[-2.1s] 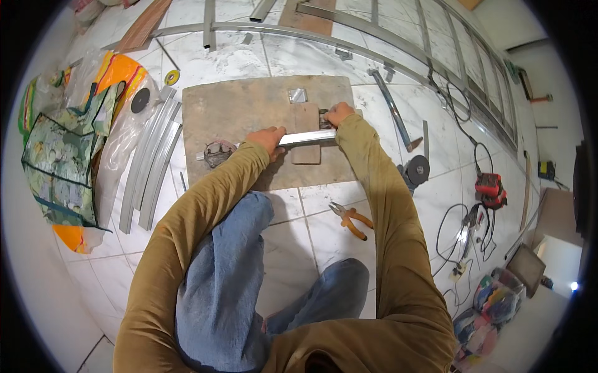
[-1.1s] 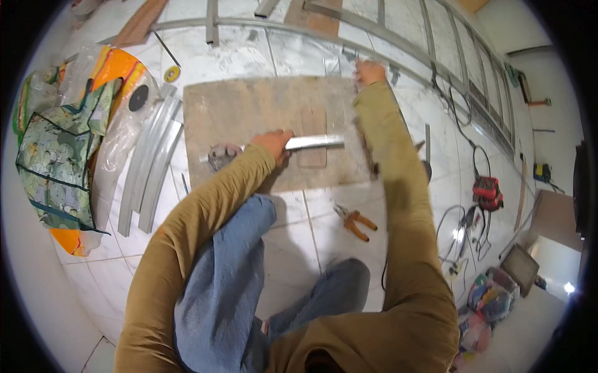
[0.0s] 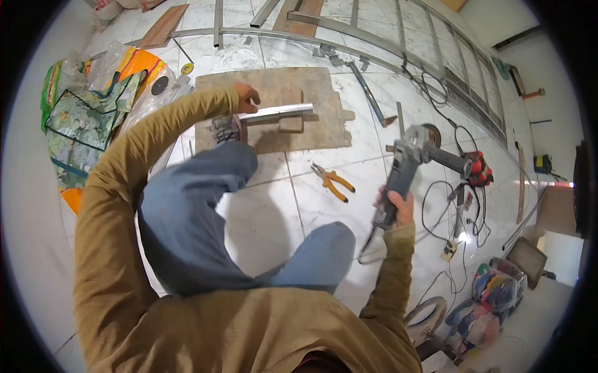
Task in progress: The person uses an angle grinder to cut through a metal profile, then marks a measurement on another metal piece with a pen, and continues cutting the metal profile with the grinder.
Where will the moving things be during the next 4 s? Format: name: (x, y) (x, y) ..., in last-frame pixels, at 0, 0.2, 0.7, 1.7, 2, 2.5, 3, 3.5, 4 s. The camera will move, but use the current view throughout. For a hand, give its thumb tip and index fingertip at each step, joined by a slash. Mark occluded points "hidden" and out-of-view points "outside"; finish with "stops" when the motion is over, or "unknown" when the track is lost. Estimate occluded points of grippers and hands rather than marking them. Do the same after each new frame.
silver rectangular metal profile: (263, 112) (263, 112) (263, 112) (263, 112) (263, 112) (282, 120) (267, 116) stops
gray angle grinder: (404, 172) (389, 231) (333, 253) (352, 251) (349, 236) (339, 197) (297, 113) (287, 111) (285, 110)
left hand: (252, 113)/(256, 102) (357, 155)/(338, 161) (338, 198)/(349, 206) (113, 208)/(133, 172) (264, 107)/(267, 103) (277, 129)/(288, 108) (306, 118)/(319, 132) (280, 107)/(293, 115) (302, 124)/(297, 134)
right hand: (391, 191)/(389, 186) (363, 212)/(357, 202) (334, 240)/(329, 231) (337, 249)/(330, 248) (342, 261)/(337, 255) (332, 232)/(337, 218) (306, 151)/(303, 147) (278, 139)/(282, 134) (282, 144)/(297, 135)

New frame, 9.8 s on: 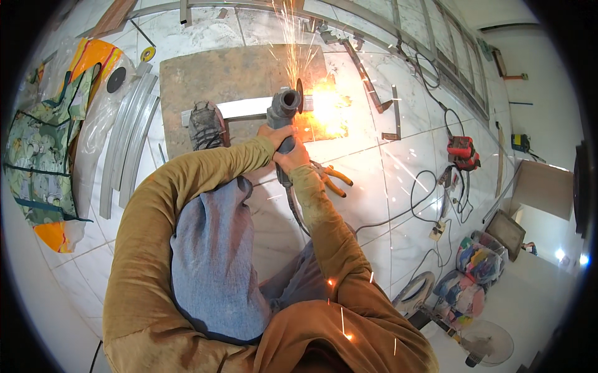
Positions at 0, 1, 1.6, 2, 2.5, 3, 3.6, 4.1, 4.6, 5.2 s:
silver rectangular metal profile: (248, 107) (248, 107) (262, 110) (246, 111) stops
gray angle grinder: (282, 123) (285, 126) (341, 126) (313, 130) (270, 112) (275, 117) (284, 120) stops
left hand: (294, 129)/(288, 131) (295, 133)/(289, 134) (255, 116)/(265, 104) (289, 132)/(291, 123) (249, 92)/(274, 102) (287, 119)/(283, 123) (297, 123)/(290, 127) (294, 122)/(286, 128) (295, 124)/(287, 128) (296, 127)/(288, 133)
right hand: (270, 152)/(283, 138) (273, 154)/(290, 140) (321, 151)/(328, 141) (299, 153)/(308, 142) (262, 137)/(259, 128) (266, 151)/(279, 136) (276, 152)/(286, 138) stops

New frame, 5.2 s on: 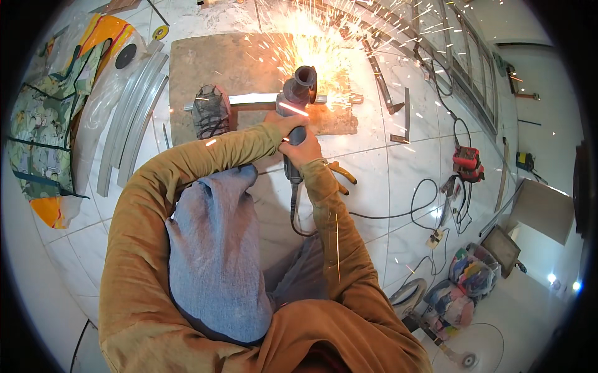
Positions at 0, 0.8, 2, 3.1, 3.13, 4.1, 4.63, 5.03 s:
silver rectangular metal profile: (254, 98) (254, 98) (263, 98) (260, 98) (260, 98) (260, 98) (260, 98) (271, 100)
gray angle grinder: (293, 112) (298, 109) (342, 140) (299, 111) (297, 109) (298, 104) (294, 110) (309, 124)
left hand: (305, 119)/(296, 124) (310, 114)/(307, 114) (274, 107)/(274, 93) (301, 106)/(305, 108) (304, 109)/(305, 110) (314, 118)/(299, 120) (314, 124)/(304, 120) (292, 113)/(293, 92)
right hand: (280, 146)/(292, 132) (285, 138)/(304, 126) (325, 165)/(329, 156) (286, 142)/(296, 126) (286, 143)/(297, 128) (280, 135)/(296, 120) (287, 144)/(297, 129) (298, 150)/(305, 136)

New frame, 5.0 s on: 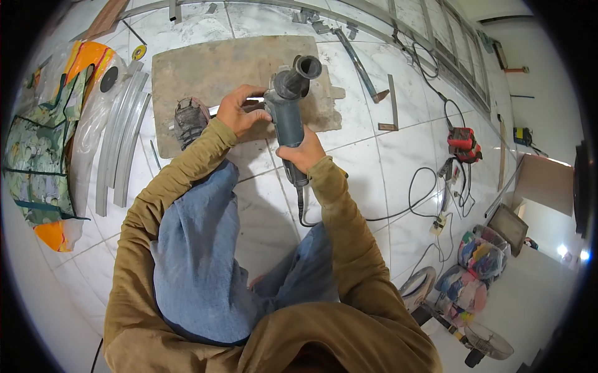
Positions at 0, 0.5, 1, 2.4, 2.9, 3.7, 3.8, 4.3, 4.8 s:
gray angle grinder: (288, 121) (278, 110) (272, 113) (274, 113) (275, 115) (273, 113) (272, 113) (273, 117) (329, 129)
left hand: (269, 113)/(267, 91) (276, 124)/(279, 119) (287, 127)/(284, 121) (289, 125)/(283, 117) (287, 122)/(285, 111) (285, 119)/(282, 110) (285, 118)/(282, 109) (284, 122)/(281, 112) (240, 110)/(244, 88)
right hand: (279, 149)/(286, 134) (271, 144)/(283, 130) (269, 148)/(281, 132) (270, 145)/(277, 131) (270, 146)/(282, 125) (267, 144)/(278, 125) (266, 143)/(278, 124) (266, 147)/(279, 132) (314, 151)/(322, 139)

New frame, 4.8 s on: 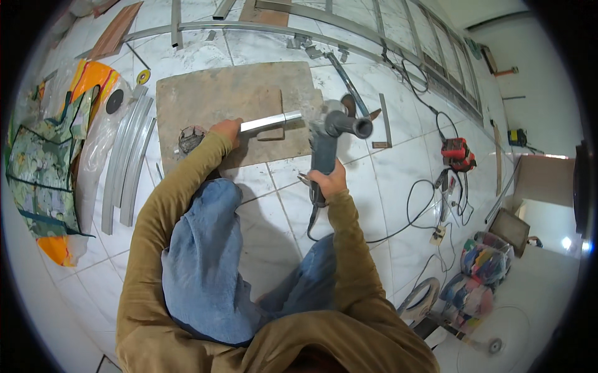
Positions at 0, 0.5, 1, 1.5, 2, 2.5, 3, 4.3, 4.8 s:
gray angle grinder: (324, 152) (310, 148) (285, 139) (272, 138) (328, 144) (308, 144) (309, 141) (370, 135) (371, 130)
left hand: (241, 137)/(244, 116) (289, 146)/(290, 146) (267, 125)/(290, 136) (258, 122)/(275, 129) (242, 132)/(249, 119) (243, 131)/(247, 119) (246, 138)/(248, 118) (237, 135)/(240, 112) (169, 167)/(164, 158)
right hand: (312, 173)/(318, 161) (302, 173)/(301, 163) (275, 163)/(275, 156) (265, 161)/(269, 150) (327, 171)/(314, 162) (317, 166)/(298, 157) (317, 160)/(298, 154) (358, 153)/(378, 152) (362, 151)/(377, 147)

